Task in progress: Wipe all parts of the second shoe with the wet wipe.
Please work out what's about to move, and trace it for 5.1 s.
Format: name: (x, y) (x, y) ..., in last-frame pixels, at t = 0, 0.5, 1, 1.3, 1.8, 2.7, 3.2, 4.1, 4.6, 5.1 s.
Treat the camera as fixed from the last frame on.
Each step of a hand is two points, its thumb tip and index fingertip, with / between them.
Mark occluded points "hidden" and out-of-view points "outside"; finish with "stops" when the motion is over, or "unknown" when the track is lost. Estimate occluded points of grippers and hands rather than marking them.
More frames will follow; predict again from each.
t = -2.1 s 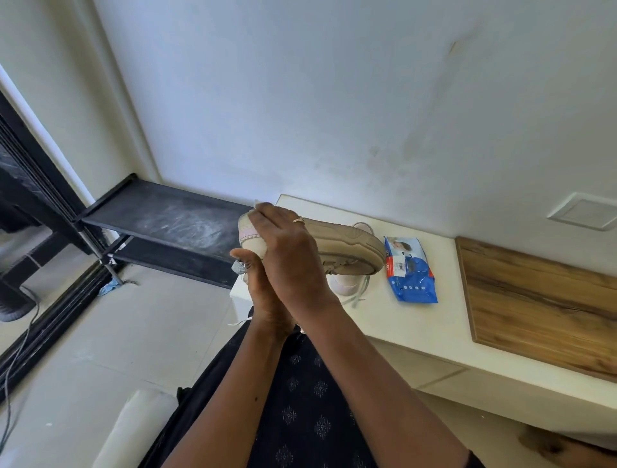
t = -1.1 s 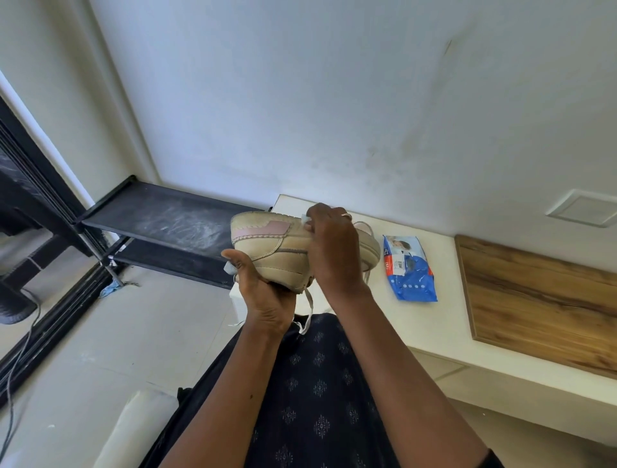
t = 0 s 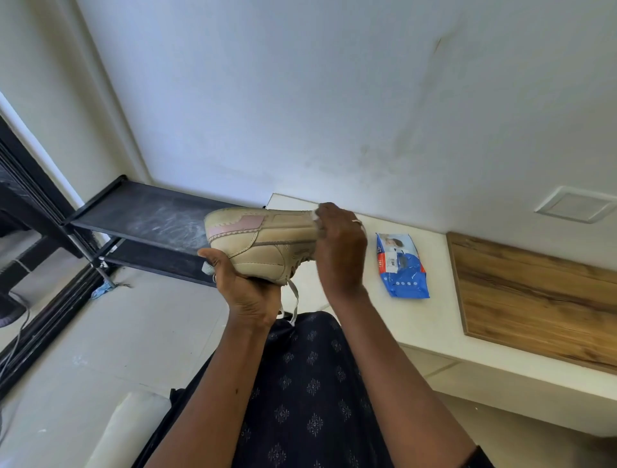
white wet wipe: (315, 216) (286, 223) (361, 227) (349, 222) (258, 230) (344, 216) (245, 242) (287, 234) (338, 214) (296, 220)
left hand: (205, 243)/(250, 212) (209, 243)/(257, 217) (202, 243)/(245, 214) (206, 244)/(248, 213) (214, 249)/(261, 228) (201, 249)/(244, 216) (201, 251)/(246, 229) (204, 246)/(254, 220) (205, 247)/(248, 219) (204, 243)/(254, 215)
right hand: (323, 231)/(312, 217) (304, 235)/(289, 222) (365, 227)/(359, 220) (352, 236)/(345, 221) (265, 239)/(258, 229) (345, 236)/(342, 212) (252, 252)/(245, 244) (298, 242)/(286, 232) (344, 228)/(339, 214) (306, 240)/(290, 223)

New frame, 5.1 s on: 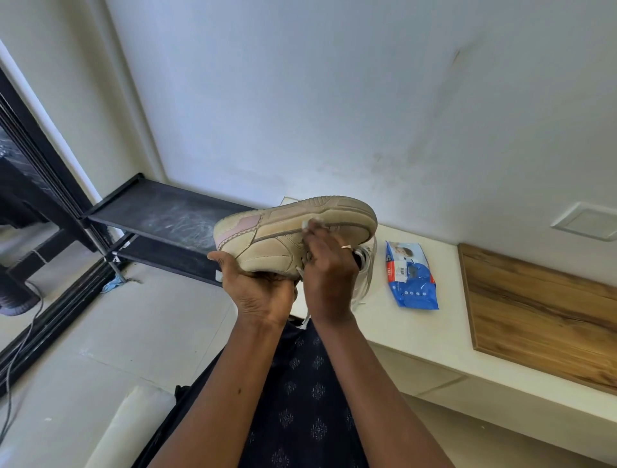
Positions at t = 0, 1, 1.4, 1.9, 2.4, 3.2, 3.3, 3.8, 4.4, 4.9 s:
beige sneaker with pink heel: (291, 236) (283, 230) (288, 233) (291, 231) (302, 234) (299, 244) (299, 244) (300, 250) (290, 251) (277, 248)
white wet wipe: (309, 224) (279, 247) (296, 233) (278, 246) (315, 220) (382, 227) (382, 226) (338, 221) (358, 208) (295, 210)
left hand: (218, 242)/(268, 216) (202, 243)/(254, 216) (206, 247)/(251, 219) (243, 228)/(262, 216) (273, 238)/(279, 230) (295, 243)/(312, 247) (306, 249)/(316, 261) (317, 271)/(318, 278) (311, 272)/(311, 274) (300, 258)/(289, 259)
right hand: (318, 244)/(303, 227) (297, 266)/(279, 252) (306, 243)/(295, 234) (292, 257)/(277, 252) (324, 233)/(319, 222) (388, 232)/(387, 219) (389, 231)/(388, 218) (349, 235)/(334, 218) (361, 234)/(354, 210) (305, 224)/(295, 213)

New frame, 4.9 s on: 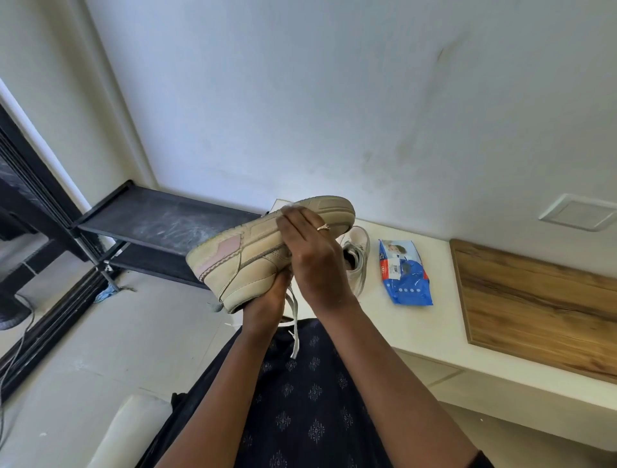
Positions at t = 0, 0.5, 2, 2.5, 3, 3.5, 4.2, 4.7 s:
beige sneaker with pink heel: (268, 251) (268, 245) (271, 233) (279, 227) (289, 219) (290, 230) (303, 241) (300, 240)
white wet wipe: (284, 212) (344, 199) (326, 177) (339, 172) (330, 177) (315, 187) (329, 203) (326, 224)
left hand: (291, 260)/(281, 262) (287, 265)/(284, 263) (270, 255)/(273, 255) (275, 250)/(274, 248) (271, 241)/(287, 226) (277, 247)/(289, 239) (289, 256)/(278, 259) (282, 257)/(284, 252)
right hand: (295, 226)/(285, 215) (356, 220)/(344, 192) (347, 198)/(323, 171) (362, 180)/(336, 163) (339, 198)/(335, 171) (322, 192)/(314, 181) (332, 218)/(331, 199) (329, 243)/(325, 222)

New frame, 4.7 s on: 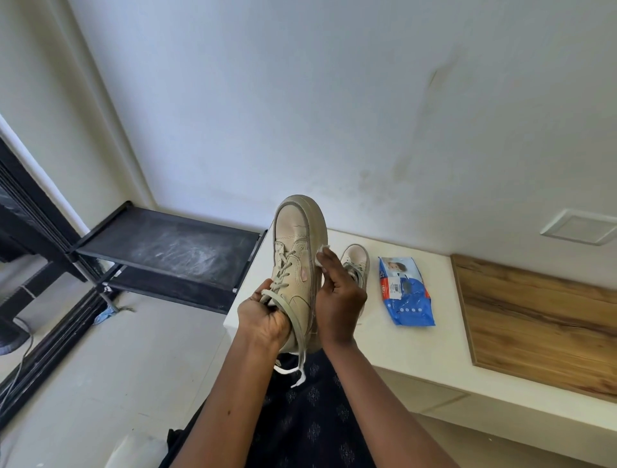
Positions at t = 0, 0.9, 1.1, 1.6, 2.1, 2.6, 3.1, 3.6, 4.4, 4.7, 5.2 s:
beige sneaker with pink heel: (296, 270) (270, 269) (272, 265) (275, 265) (275, 260) (279, 255) (290, 255) (283, 260) (287, 263) (287, 270) (284, 273)
white wet wipe: (321, 255) (284, 232) (318, 206) (292, 225) (340, 213) (308, 256) (318, 205) (310, 218) (299, 236) (295, 242) (311, 241)
left hand: (278, 287)/(280, 283) (290, 280)/(295, 291) (292, 277)/(295, 286) (292, 278)/(298, 283) (284, 279)/(284, 287) (260, 270)/(271, 253) (270, 272)/(284, 259) (282, 274)/(281, 265) (242, 258)/(292, 255) (250, 256)/(294, 250) (247, 256)/(290, 257)
right hand: (325, 273)/(320, 253) (297, 244)/(285, 238) (330, 222)/(320, 209) (306, 240)/(292, 231) (350, 227)/(336, 208) (311, 261)/(309, 245) (324, 218)/(317, 202) (319, 231)/(308, 226) (264, 281)/(260, 286) (307, 261)/(294, 250) (320, 254)/(313, 231)

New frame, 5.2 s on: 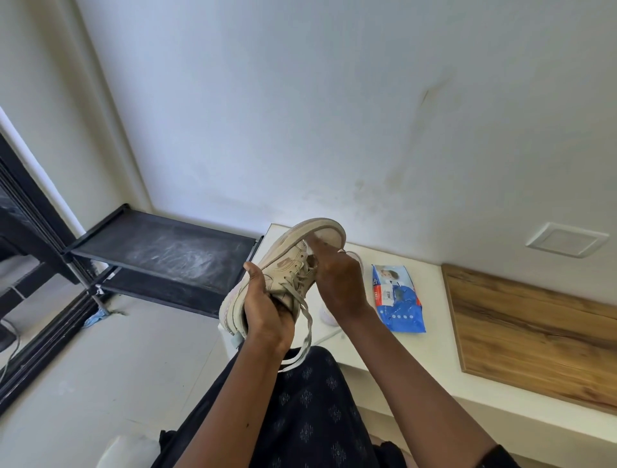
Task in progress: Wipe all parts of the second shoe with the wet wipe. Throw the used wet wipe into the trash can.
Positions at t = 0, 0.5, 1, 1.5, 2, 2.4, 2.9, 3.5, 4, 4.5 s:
beige sneaker with pink heel: (282, 275) (285, 272) (278, 275) (286, 278) (290, 274) (289, 260) (286, 274) (296, 265) (299, 263) (294, 270)
white wet wipe: (308, 245) (318, 240) (308, 263) (301, 246) (310, 240) (317, 252) (316, 262) (315, 270) (313, 269) (326, 278)
left hand: (248, 257)/(288, 260) (248, 259)/(284, 258) (242, 263)/(279, 261) (255, 265)/(291, 263) (253, 260)/(291, 260) (243, 267)/(285, 261) (249, 277)/(287, 274) (292, 254)/(291, 259) (286, 251)/(295, 257) (314, 271)/(314, 268)
right hand: (317, 258)/(310, 235) (339, 248)/(327, 218) (325, 265)/(309, 250) (311, 263)/(301, 249) (319, 249)/(310, 243) (324, 259)/(315, 244) (306, 293)/(297, 280) (316, 276)/(317, 265) (311, 275)/(312, 264) (325, 282)/(328, 275)

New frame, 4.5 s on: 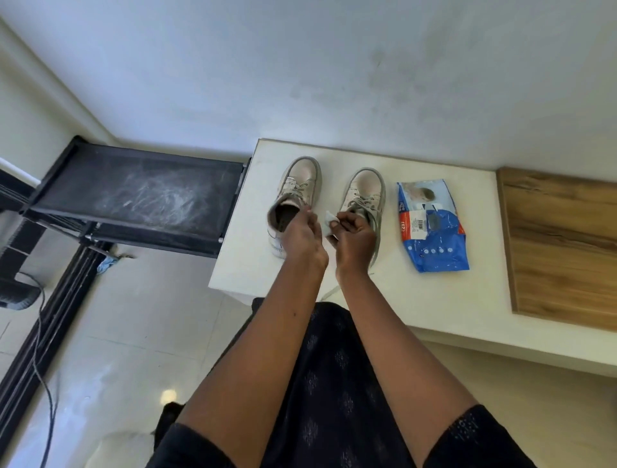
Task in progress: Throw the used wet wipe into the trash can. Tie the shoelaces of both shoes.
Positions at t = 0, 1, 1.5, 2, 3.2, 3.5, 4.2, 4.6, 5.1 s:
beige sneaker with pink heel: (362, 208) (362, 208) (362, 208) (362, 208) (345, 250) stops
white wet wipe: (331, 221) outside outside hidden hidden hidden hidden hidden hidden
left hand: (313, 212)/(313, 209) outside (499, 431)/(492, 429) (427, 305)/(431, 300) (325, 255)/(341, 243) (326, 231)/(335, 224) (336, 227)/(343, 221) (334, 238)/(337, 235) (340, 234)/(340, 229)
right hand: (331, 225)/(334, 216) outside (519, 456)/(509, 460) (446, 311)/(441, 319) (366, 232)/(377, 263) (362, 235)/(351, 226) (356, 230)/(350, 228) (369, 244)/(354, 233) (363, 240)/(358, 226)

